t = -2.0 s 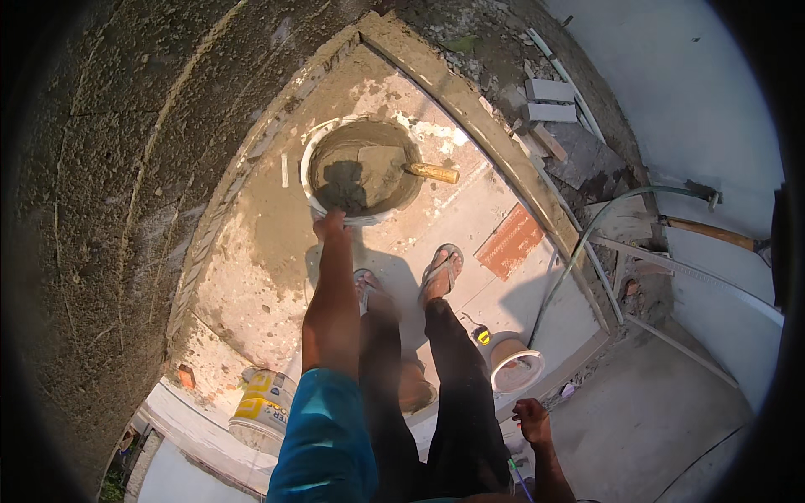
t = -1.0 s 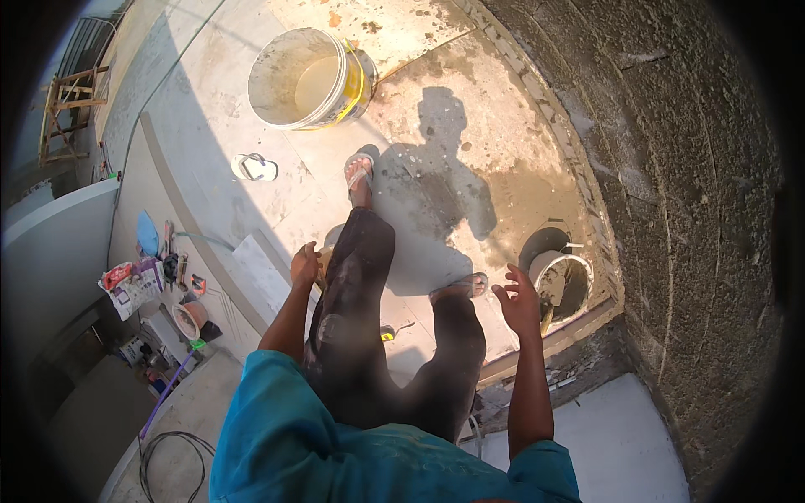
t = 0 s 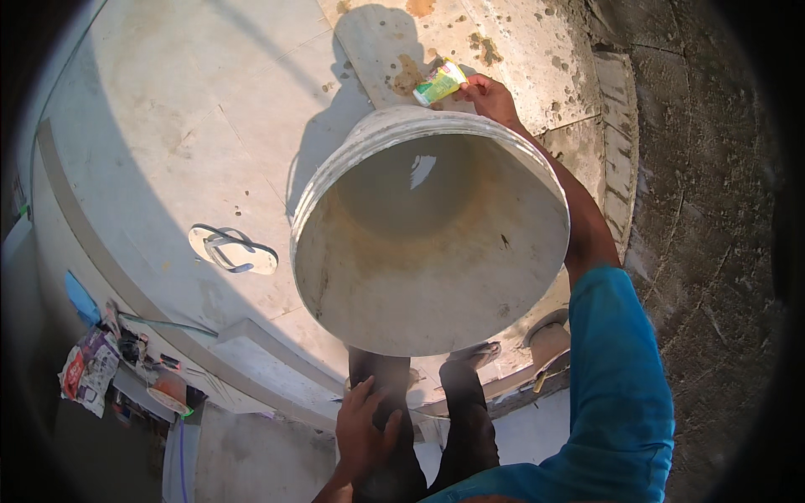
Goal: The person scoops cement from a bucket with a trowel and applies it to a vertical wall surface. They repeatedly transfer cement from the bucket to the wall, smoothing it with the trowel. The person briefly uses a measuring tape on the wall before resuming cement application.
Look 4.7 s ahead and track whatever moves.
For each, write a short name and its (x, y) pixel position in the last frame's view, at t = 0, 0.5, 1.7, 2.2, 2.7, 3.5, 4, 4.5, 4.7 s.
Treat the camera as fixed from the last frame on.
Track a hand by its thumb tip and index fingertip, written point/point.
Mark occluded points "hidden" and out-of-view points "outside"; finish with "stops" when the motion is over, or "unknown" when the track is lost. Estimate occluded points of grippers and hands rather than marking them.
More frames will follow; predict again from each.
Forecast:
small plastic cup with yellow rim: (440, 84) (378, 226) outside outside outside (629, 496) (619, 489) (602, 486) (586, 479)
left hand: (397, 417)/(387, 391) (410, 413)/(401, 390) (555, 405)/(551, 394) (573, 401)/(568, 397) (609, 405)/(607, 399) (576, 398)/(572, 391) (595, 399)/(592, 395) (568, 410)/(562, 408) (570, 408)/(564, 406)
right hand: (462, 87)/(462, 85) (400, 226)/(402, 215) (571, 497)/(574, 498) outside outside (631, 495)/(627, 499) (624, 478)/(623, 482) (599, 467)/(596, 473) (578, 465)/(577, 467)

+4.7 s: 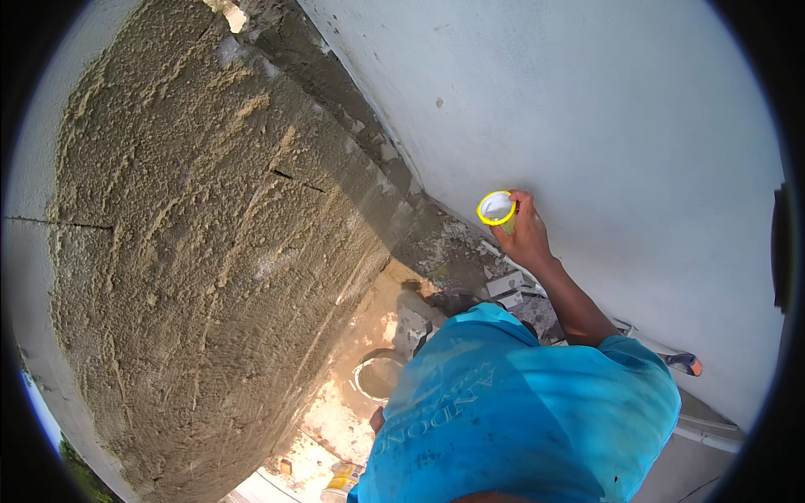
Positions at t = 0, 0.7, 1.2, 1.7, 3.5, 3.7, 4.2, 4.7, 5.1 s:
white cement bucket: (379, 377) (379, 377) (379, 377) (379, 377) (379, 377) (379, 377) (386, 373) (373, 380) (358, 393)
wooden-handled trowel: (398, 381) (398, 381) (398, 381) (398, 381) (398, 381) (398, 381) (369, 367) (388, 346) (376, 388)
small plastic cup with yellow rim: (498, 210) (462, 216) (445, 180) (312, 80) hidden hidden hidden hidden hidden
left hand: (382, 401)/(386, 404) (356, 367)/(356, 365) (366, 388)/(369, 386) (349, 365)/(351, 362) (429, 437)/(438, 432) (403, 411)/(406, 413) (381, 386)/(374, 384) (378, 392)/(372, 388) (365, 417)/(356, 407)
right hand: (494, 225)/(512, 196) (466, 218)/(471, 195) (440, 198)/(460, 176) (323, 95)/(327, 36) (413, 397)/(412, 388) (411, 382)/(410, 367) (381, 352)/(371, 356) (400, 349)/(406, 338) (398, 386)/(390, 377)

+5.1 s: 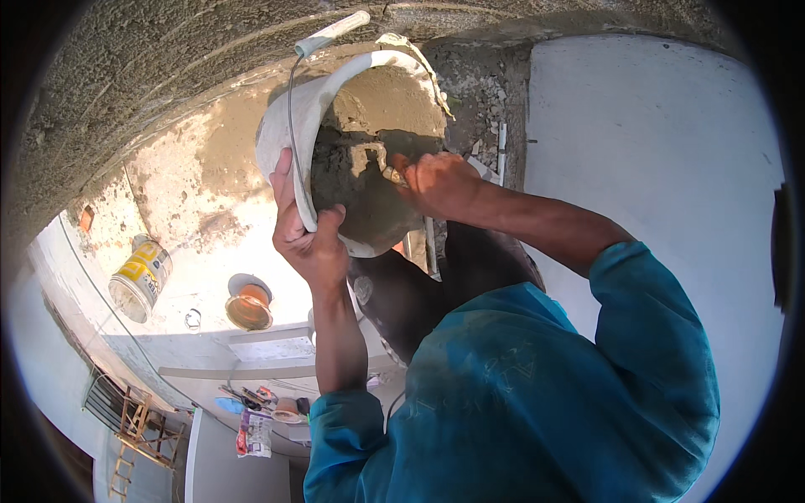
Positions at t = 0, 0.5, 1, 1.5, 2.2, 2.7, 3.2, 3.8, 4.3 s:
white cement bucket: (358, 151) (578, 124) (660, 143) (687, 140) (691, 142) (665, 144) (502, 88) (497, 108) (626, 128)
wooden-handled trowel: (384, 166) (584, 220) (636, 172) (661, 159) (664, 165) (634, 205) (666, 135) (561, 143) (584, 177)
left hand: (333, 212)/(326, 178) (535, 223)/(532, 142) (657, 151)/(663, 110) (706, 141)/(698, 93) (709, 135)/(703, 109) (685, 125)/(687, 97) (469, 71)/(467, 36) (463, 93)/(465, 59) (622, 118)/(632, 101)
right hand: (408, 189)/(402, 165) (555, 219)/(552, 232) (608, 211)/(606, 188) (635, 193)/(631, 175) (637, 195)/(634, 176) (603, 220)/(591, 231) (631, 117)/(628, 117) (541, 179)/(538, 175) (565, 180)/(547, 199)

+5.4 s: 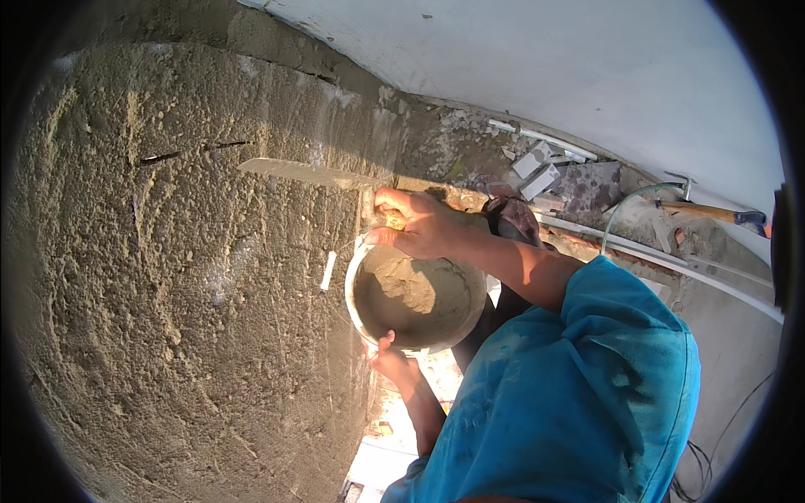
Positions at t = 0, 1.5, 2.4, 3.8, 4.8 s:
white cement bucket: (416, 289) (424, 206) (428, 196) (414, 246) (406, 251)
wooden-handled trowel: (358, 189) (474, 220) (503, 211) (457, 225) (318, 2)
left hand: (393, 338)/(378, 327) (397, 262)/(387, 241) (396, 250)/(374, 220) (396, 300)/(374, 271) (373, 298)/(347, 286)
right hand: (369, 231)/(376, 215) (519, 225)/(500, 213) (529, 241)/(517, 215) (477, 249)/(495, 235) (269, 73)/(292, 60)

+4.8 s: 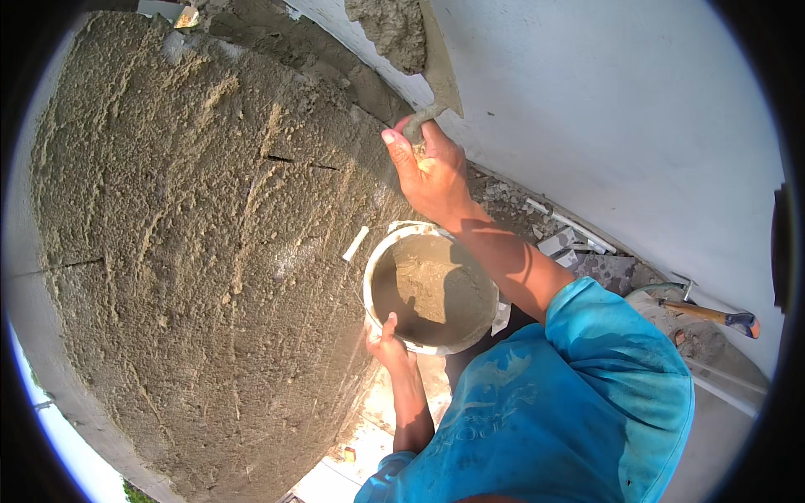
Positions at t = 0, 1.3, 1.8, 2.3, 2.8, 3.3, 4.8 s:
white cement bucket: (430, 288) (460, 246) (445, 235) (419, 307) (410, 315) (414, 320) (473, 255)
wooden-handled trowel: (425, 101) (499, 265) (458, 276) (459, 130) (373, 161) (320, 150) (499, 258)
left hand: (394, 316)/(376, 301) (427, 278)/(419, 254) (387, 258)/(376, 242) (383, 331)/(371, 315) (382, 345)/(366, 323) (387, 345)/(372, 323) (430, 289)/(424, 263)
right hand: (385, 140)/(398, 133) (515, 287)/(526, 274) (474, 283)/(485, 303) (418, 137)/(433, 135) (361, 154)/(352, 173) (312, 149)/(300, 173) (517, 283)/(525, 269)

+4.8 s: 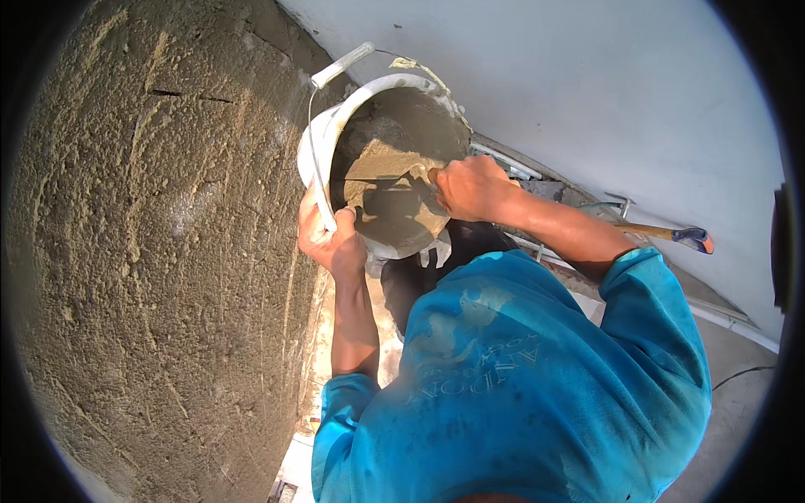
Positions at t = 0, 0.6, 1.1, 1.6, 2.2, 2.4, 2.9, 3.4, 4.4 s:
white cement bucket: (387, 167) (378, 161) (360, 245) (354, 249) (390, 175) (380, 169) (341, 252) (366, 212) (403, 168)
wooden-handled trowel: (418, 175) (398, 213) (404, 121) (312, 159) (411, 233) (388, 216) (372, 83) (400, 197) (386, 99)
left hand: (344, 212)/(333, 183) (329, 192)/(307, 169) (331, 274)/(316, 253) (319, 275)/(306, 254) (349, 219)/(346, 196) (320, 197)/(305, 172) (318, 273)/(307, 256) (327, 249)/(309, 222) (349, 217)/(336, 195)
right hand: (442, 199)/(448, 184) (410, 236)/(425, 243) (368, 132)/(370, 139) (322, 229)/(337, 223) (410, 245)/(423, 254) (394, 239)/(408, 249) (335, 93)/(351, 97) (418, 231)/(430, 224) (422, 163)/(426, 157)

